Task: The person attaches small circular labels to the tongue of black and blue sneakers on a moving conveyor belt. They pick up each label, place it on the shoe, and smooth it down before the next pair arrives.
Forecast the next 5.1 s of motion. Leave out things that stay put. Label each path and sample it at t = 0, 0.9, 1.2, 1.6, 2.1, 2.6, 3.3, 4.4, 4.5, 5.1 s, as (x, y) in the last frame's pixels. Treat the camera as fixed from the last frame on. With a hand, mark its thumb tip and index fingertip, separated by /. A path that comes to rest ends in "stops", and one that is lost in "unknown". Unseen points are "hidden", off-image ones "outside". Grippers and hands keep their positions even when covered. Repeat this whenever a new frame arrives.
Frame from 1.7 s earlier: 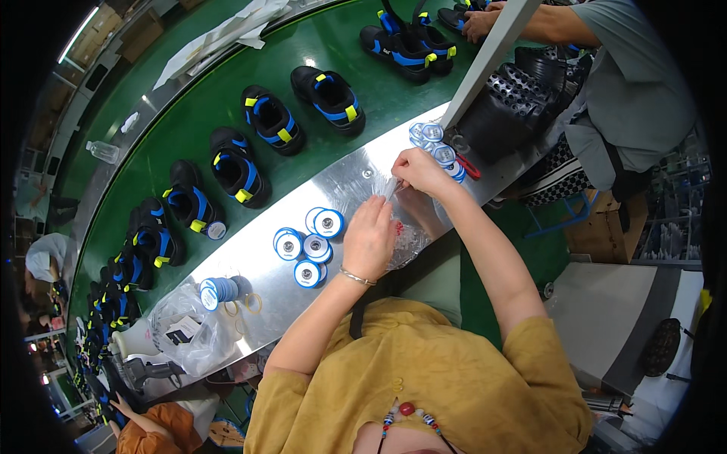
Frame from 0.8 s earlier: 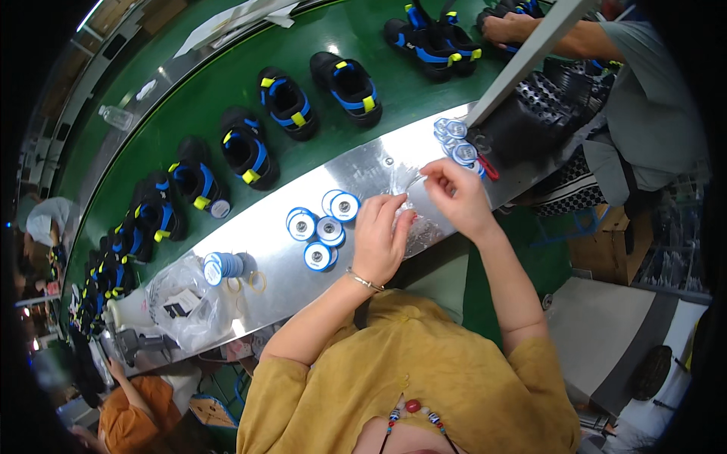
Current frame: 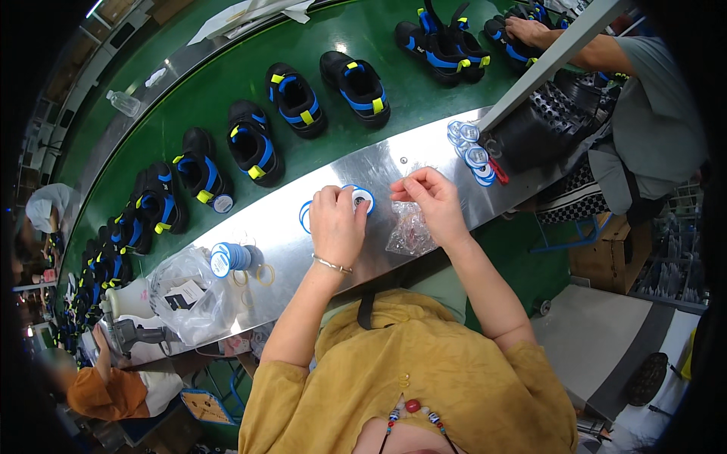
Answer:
round blue and white tag: (360, 201) (363, 191) (360, 185) (349, 176) (332, 124) (323, 121) (311, 117) (308, 127) (308, 130) (306, 152)
clear plastic loop fastener: (394, 188) (365, 189) (360, 188) (344, 171) (320, 121) (311, 128) (315, 114) (300, 127) (296, 127) hidden
left hand: (366, 204)/(356, 195) (365, 196)/(360, 196) (366, 195)/(363, 191) (339, 166)/(344, 178) (300, 128)/(299, 128) (302, 131)/(303, 133) (307, 119)/(309, 121) (299, 132)/(294, 119) (296, 132)/(290, 119) (276, 145)/(276, 144)
right hand: (405, 182)/(400, 185) (372, 190)/(375, 194) (367, 187)/(365, 186) (350, 176)/(352, 174) (332, 123)/(334, 125) (316, 124)/(317, 126) (319, 104)/(317, 107) (302, 126)/(306, 129) (299, 128)/(302, 130) (431, 117)/(430, 118)

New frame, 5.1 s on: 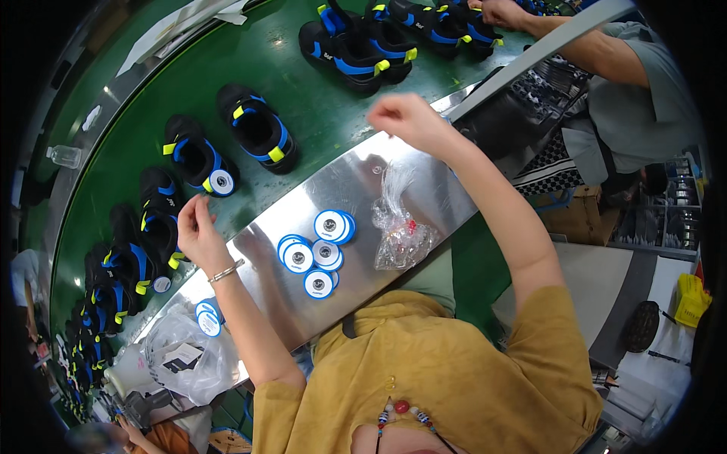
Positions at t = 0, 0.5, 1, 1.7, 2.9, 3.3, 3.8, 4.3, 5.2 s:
round blue and white tag: (329, 225) (329, 225) (329, 225) (330, 222) (344, 215) (348, 213) (363, 209) (381, 151) (385, 121)
black and blue sneaker with open strap: (341, 54) (341, 54) (341, 54) (341, 54) (341, 54) (341, 54) (341, 54) (341, 54) (346, 90)
clear plastic loop fastener: hidden hidden (439, 116) (382, 187) (349, 191) (352, 188) (355, 192) (367, 141) (371, 131)
left hand: (199, 200)/(199, 197) (408, 225)/(408, 201) (413, 230)/(406, 203) (331, 218)/(321, 208) (351, 202)/(344, 198) (355, 199)/(349, 195) (353, 186)/(359, 198) (351, 116)/(345, 109) (347, 137)/(346, 138)
right hand: (370, 124)/(369, 124) (398, 166)/(397, 165) (460, 109)/(452, 108) (387, 194)/(384, 191) (358, 189)/(361, 191) (359, 187)/(361, 191) (365, 194)/(361, 190) (378, 146)/(377, 147) (382, 133)/(384, 133)

